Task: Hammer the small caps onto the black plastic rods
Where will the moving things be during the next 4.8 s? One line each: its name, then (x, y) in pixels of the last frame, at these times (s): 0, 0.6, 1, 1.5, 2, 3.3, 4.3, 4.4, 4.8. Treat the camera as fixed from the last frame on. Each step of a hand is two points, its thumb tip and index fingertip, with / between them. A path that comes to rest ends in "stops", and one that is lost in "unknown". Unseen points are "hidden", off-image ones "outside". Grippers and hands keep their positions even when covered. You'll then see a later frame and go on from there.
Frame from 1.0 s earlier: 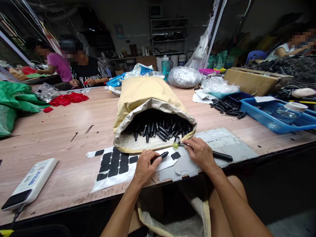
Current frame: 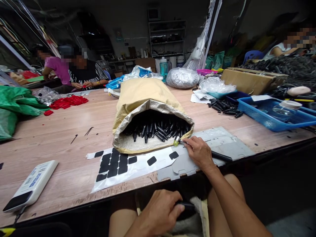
small mallet with yellow head and black handle: (203, 150) (204, 150) (203, 150) (203, 150) (203, 150) (194, 163) (199, 149) stops
black plastic rod: hidden hidden hidden (158, 138) (159, 148) (159, 157) stops
left hand: (181, 206)/(182, 206) (178, 209)/(180, 204) (158, 141)/(162, 138) (158, 142)/(161, 139) (159, 152)/(159, 149) (160, 160)/(160, 157) (158, 156)/(160, 161) (158, 156)/(160, 161) (158, 156)/(159, 163)
right hand: (187, 144)/(183, 140) (187, 144)/(183, 141) (187, 144)/(183, 141) (187, 144)/(183, 141) (187, 144)/(184, 141) (178, 156)/(169, 149) (164, 160)/(163, 157) (164, 161)/(165, 159) (163, 160)/(165, 159)

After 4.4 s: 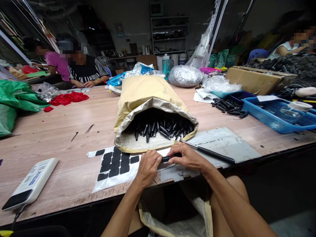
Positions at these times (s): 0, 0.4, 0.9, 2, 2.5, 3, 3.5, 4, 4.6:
small mallet with yellow head and black handle: (204, 151) (204, 151) (205, 150) (205, 151) (205, 151) (205, 151) (205, 151) (205, 151) (198, 166)
black plastic rod: (165, 159) (164, 159) (163, 158) (186, 213) hidden hidden hidden hidden hidden
black plastic rod: hidden hidden hidden hidden hidden hidden (148, 134) (160, 157) (160, 156)
left hand: (161, 156)/(163, 162) (162, 156)/(162, 164) (161, 155)/(161, 164) (184, 217)/(186, 210) (181, 210)/(183, 199) (147, 133)/(155, 125) (151, 137)/(152, 133) (163, 159)/(163, 154) (161, 159)/(161, 156)
right hand: (167, 162)/(168, 160) (167, 160)/(168, 159) (184, 144)/(181, 142) (187, 144)/(186, 142) (187, 144)/(186, 142) (187, 144)/(186, 142) (187, 143)/(186, 142) (188, 144)/(186, 142) (179, 154)/(172, 147)

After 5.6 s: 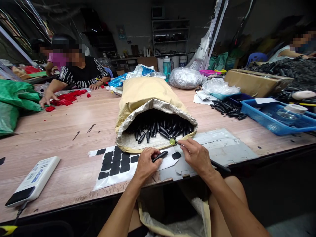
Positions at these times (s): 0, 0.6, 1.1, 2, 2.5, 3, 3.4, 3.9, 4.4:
black plastic rod: (142, 138) (142, 138) (142, 138) (142, 138) (142, 138) (141, 136) (146, 143) (157, 153) (160, 157)
left hand: (160, 159)/(161, 155) (157, 149)/(161, 151) (162, 155)/(163, 154) (184, 210)/(183, 206) (186, 207)/(186, 198) (142, 139)/(146, 136) (139, 146)/(148, 139) (156, 155)/(157, 151) (160, 160)/(160, 156)

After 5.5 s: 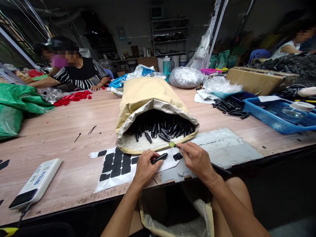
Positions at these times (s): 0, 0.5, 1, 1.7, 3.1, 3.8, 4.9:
small mallet with yellow head and black handle: (200, 159) (204, 148) (204, 148) (204, 148) (205, 151) (196, 162) (205, 150)
black plastic rod: (159, 158) (159, 156) (176, 179) hidden hidden hidden hidden
black plastic rod: (148, 137) (148, 137) (148, 137) (148, 137) (161, 158) (160, 157) (161, 155)
left hand: (161, 160)/(160, 158) (160, 156)/(161, 159) (176, 182)/(177, 180) (191, 198)/(193, 199) (162, 160)/(161, 157) (162, 159)/(162, 158) (158, 153)/(158, 162)
right hand: (182, 150)/(177, 146) (187, 144)/(183, 142) (186, 144)/(184, 142) (187, 144)/(184, 142) (188, 145)/(182, 140) (179, 154)/(170, 148) (183, 146)/(180, 140)

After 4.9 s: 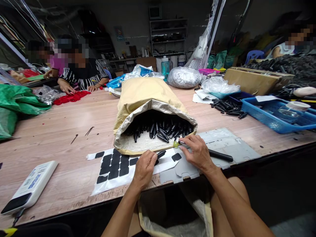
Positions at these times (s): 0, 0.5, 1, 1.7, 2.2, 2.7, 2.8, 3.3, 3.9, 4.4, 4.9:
black plastic rod: (159, 156) (161, 157) (161, 157) (162, 161) (161, 160) (162, 162) (161, 162) (181, 194) hidden hidden hidden
black plastic rod: (162, 138) (162, 138) (162, 138) (162, 138) (162, 138) (162, 138) (162, 138) (162, 138) (162, 138) (162, 137) (161, 157)
left hand: (156, 154)/(156, 163) (157, 155)/(157, 164) (157, 155)/(157, 165) (158, 157)/(156, 166) (159, 157)/(157, 167) (162, 163)/(160, 163) (162, 164)/(161, 162) (178, 198)/(179, 194) (193, 216)/(194, 211) (168, 137)/(160, 142) (162, 159)/(160, 156)
right hand: (181, 146)/(178, 140) (164, 157)/(166, 156) (165, 158)/(165, 156) (166, 162)/(167, 162) (169, 161)/(167, 156) (187, 143)/(185, 141) stops

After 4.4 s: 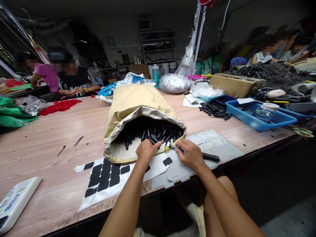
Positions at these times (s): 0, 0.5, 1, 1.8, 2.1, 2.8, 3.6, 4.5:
small mallet with yellow head and black handle: (194, 153) (193, 153) (185, 162) (185, 168) (193, 154) stops
black plastic rod: (154, 143) (153, 163) (152, 164) (152, 164) (151, 163) (152, 160) hidden hidden
black plastic rod: hidden (154, 142) (154, 142) (154, 142) (154, 142) (154, 142) (154, 142) (153, 152)
left hand: (160, 142)/(152, 148) (154, 165)/(152, 163) (153, 167)/(151, 165) (153, 167)/(152, 164) (151, 167)/(151, 162) (149, 164)/(152, 161) unknown
right hand: (177, 149)/(176, 146) (178, 149)/(175, 146) (171, 155)/(164, 149) (170, 159)/(162, 154) (177, 148)/(172, 145) stops

